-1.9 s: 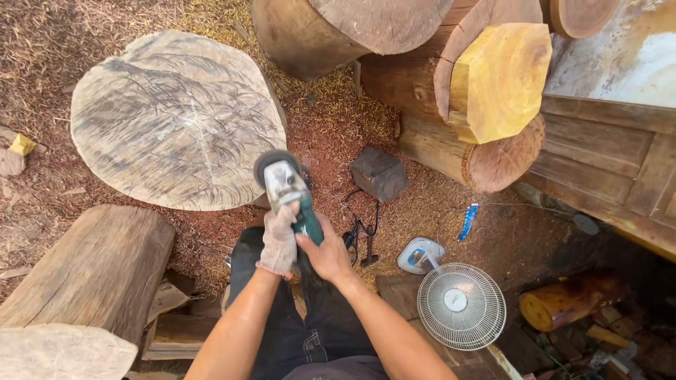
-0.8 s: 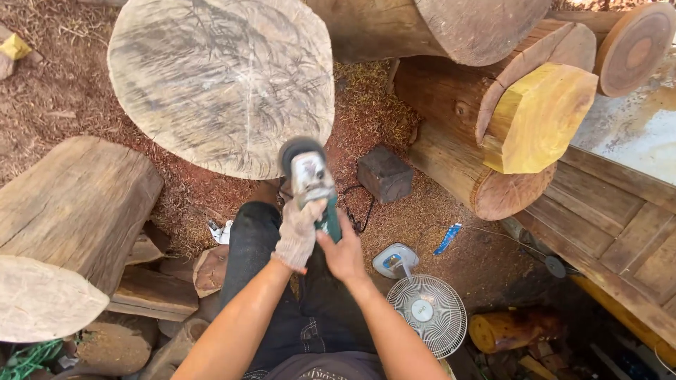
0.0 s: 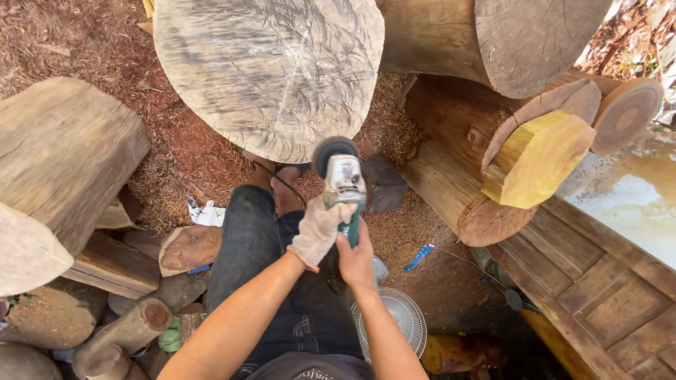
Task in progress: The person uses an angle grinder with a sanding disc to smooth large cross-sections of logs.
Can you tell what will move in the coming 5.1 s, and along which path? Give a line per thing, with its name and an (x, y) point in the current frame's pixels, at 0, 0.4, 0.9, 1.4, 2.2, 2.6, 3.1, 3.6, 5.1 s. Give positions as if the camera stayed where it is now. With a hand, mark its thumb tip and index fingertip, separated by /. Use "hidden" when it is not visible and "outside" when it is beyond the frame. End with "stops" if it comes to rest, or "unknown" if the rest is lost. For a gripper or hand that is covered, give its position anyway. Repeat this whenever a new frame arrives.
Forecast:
green angle grinder with sanding disc: (345, 201) (331, 212) (332, 217) (336, 218) (350, 208) (281, 177) (333, 195) (262, 98) (263, 31)
left hand: (350, 207)/(353, 199) (334, 219)/(337, 210) (336, 224)/(339, 213) (340, 225)/(342, 214) (351, 216)/(355, 209) (285, 183)/(290, 176) (339, 201)/(343, 193) (266, 110)/(270, 121) (262, 46)/(271, 56)
right hand: (336, 234)/(350, 211) (324, 246)/(337, 222) (326, 249)/(339, 223) (331, 253)/(345, 227) (339, 240)/(354, 216) (286, 216)/(309, 181) (328, 229)/(345, 206) (258, 142)/(288, 116) (248, 75)/(279, 68)

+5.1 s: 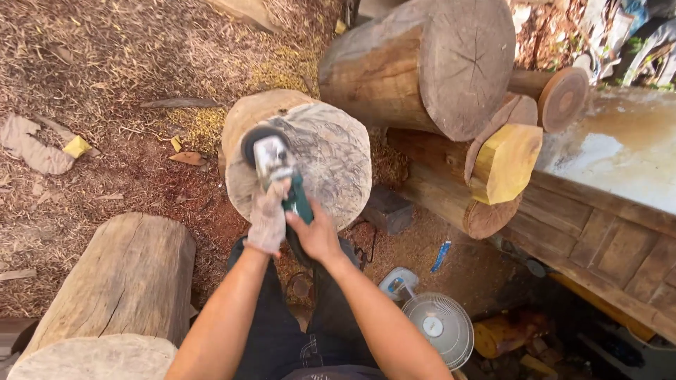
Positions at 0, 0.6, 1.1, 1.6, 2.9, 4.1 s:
green angle grinder with sanding disc: (283, 182) (302, 164) (298, 179) (311, 169) (352, 179) (277, 151)
left hand: (285, 190)/(290, 190) (296, 162)/(301, 163) (296, 178)/(298, 172) (306, 168)/(309, 165) (356, 179)/(352, 169) (272, 142)/(270, 134)
right hand: (288, 220)/(302, 202) (305, 197)/(321, 179) (305, 210)/(323, 187) (319, 200)/(334, 178) (351, 209)/(364, 191) (283, 182)/(298, 165)

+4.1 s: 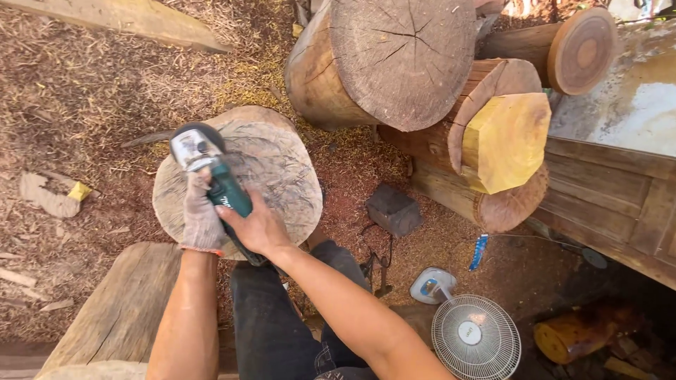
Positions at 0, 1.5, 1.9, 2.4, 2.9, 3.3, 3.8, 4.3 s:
green angle grinder with sanding disc: (217, 177) (279, 189) (326, 201) (335, 206) (314, 208) (300, 209) (278, 209) (308, 221)
left hand: (207, 169)/(211, 161) (279, 190)/(281, 187) (332, 200)/(331, 203) (335, 202)/(332, 204) (313, 207)/(315, 202) (297, 206)/(299, 210) (270, 206)/(273, 203) (307, 221)/(309, 219)
right hand: (221, 208)/(249, 186) (271, 225)/(281, 207) (314, 227)/(318, 216) (325, 230)/(326, 224) (304, 240)/(314, 227) (297, 239)/(309, 226) (281, 243)/(297, 222) (301, 251)/(312, 232)

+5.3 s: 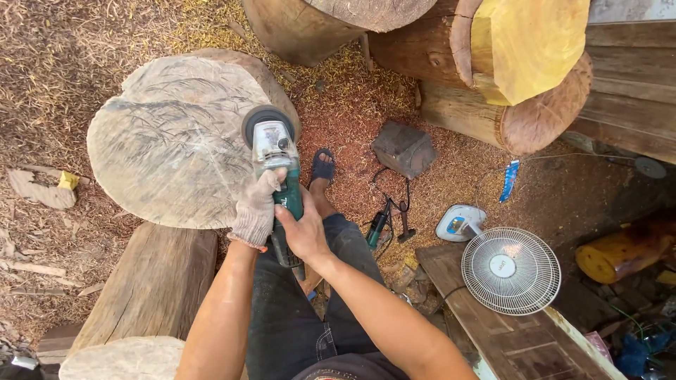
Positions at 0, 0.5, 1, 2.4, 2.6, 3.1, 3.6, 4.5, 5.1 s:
green angle grinder with sanding disc: (279, 175) (286, 182) (244, 223) (285, 193) (288, 213) (268, 190) (255, 185) (283, 225) (279, 222)
left hand: (277, 172)/(279, 166) (278, 185)/(282, 181) (240, 227)/(242, 209) (293, 196)/(298, 194) (293, 212)/(296, 205) (278, 192)/(281, 186) (259, 185)/(263, 177) (291, 232)/(294, 221) (287, 225)/(291, 221)
right hand: (274, 208)/(292, 182) (279, 218)/(295, 192) (256, 256)/(272, 215) (295, 230)/(307, 197) (296, 243)/(306, 208) (281, 228)/(289, 196) (273, 218)/(282, 191) (299, 257)/(306, 221) (292, 256)/(298, 219)

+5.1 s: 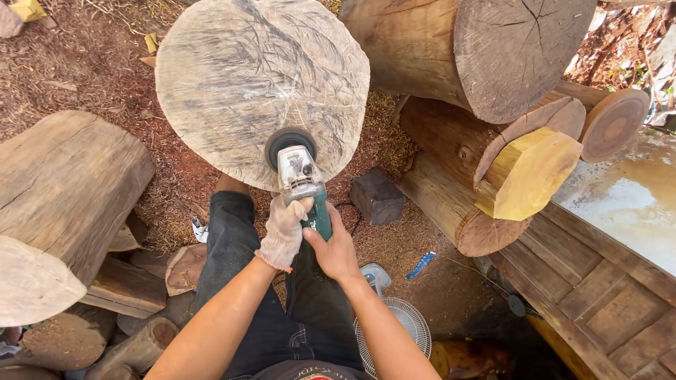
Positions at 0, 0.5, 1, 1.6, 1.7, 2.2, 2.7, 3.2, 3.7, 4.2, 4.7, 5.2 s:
green angle grinder with sanding disc: (306, 195) (337, 214) (260, 210) (287, 216) (289, 220) (280, 219) (271, 222) (282, 223) (278, 201) (276, 192) (270, 173) (187, 132)
left hand: (310, 202)/(312, 200) (342, 225)/(344, 211) (254, 219)/(266, 206) (281, 226)/(283, 208) (285, 228)/(288, 216) (282, 230)/(288, 213) (275, 233)/(277, 218) (278, 229)/(286, 217) (279, 204)/(283, 197) (278, 193)/(283, 185) (275, 174)/(277, 166) (175, 126)/(205, 112)
right hand: (306, 233)/(326, 204) (327, 246)/(351, 222) (260, 247)/(288, 212) (281, 253)/(304, 222) (285, 254)/(307, 225) (280, 255)/(302, 225) (275, 255)/(294, 227) (277, 262)/(304, 224) (274, 237)/(296, 202) (275, 228)/(296, 198) (267, 208)/(290, 180) (205, 175)/(253, 136)

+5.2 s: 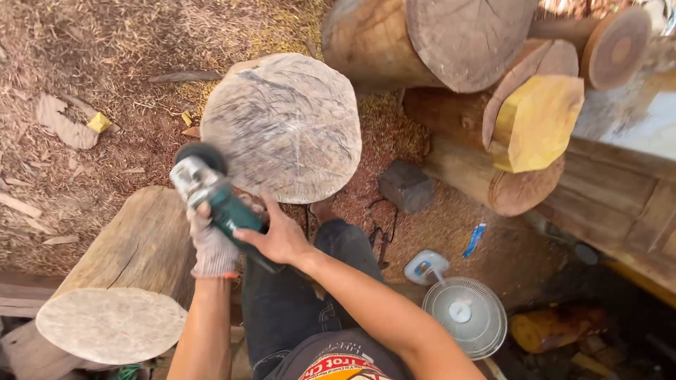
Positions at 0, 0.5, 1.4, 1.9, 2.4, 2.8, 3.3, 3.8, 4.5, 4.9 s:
green angle grinder with sanding disc: (219, 203) (242, 211) (288, 183) (246, 187) (320, 164) (261, 165) (240, 176) (324, 150) (315, 147) (309, 141)
left hand: (209, 202)/(227, 183) (231, 210)/(243, 203) (283, 181)/(284, 173) (240, 183)/(247, 178) (322, 163)/(320, 168) (260, 163)/(265, 162) (235, 173)/(241, 170) (329, 144)/(332, 150) (317, 139)/(321, 143) (310, 131)/(312, 140)
right hand: (240, 230)/(267, 188) (250, 238)/(268, 203) (287, 212)/(301, 192) (252, 212)/(269, 190) (314, 191)/(318, 177) (263, 194)/(276, 175) (244, 203)/(264, 181) (324, 173)/(324, 167) (317, 169)/(324, 158) (311, 163)/(320, 151)

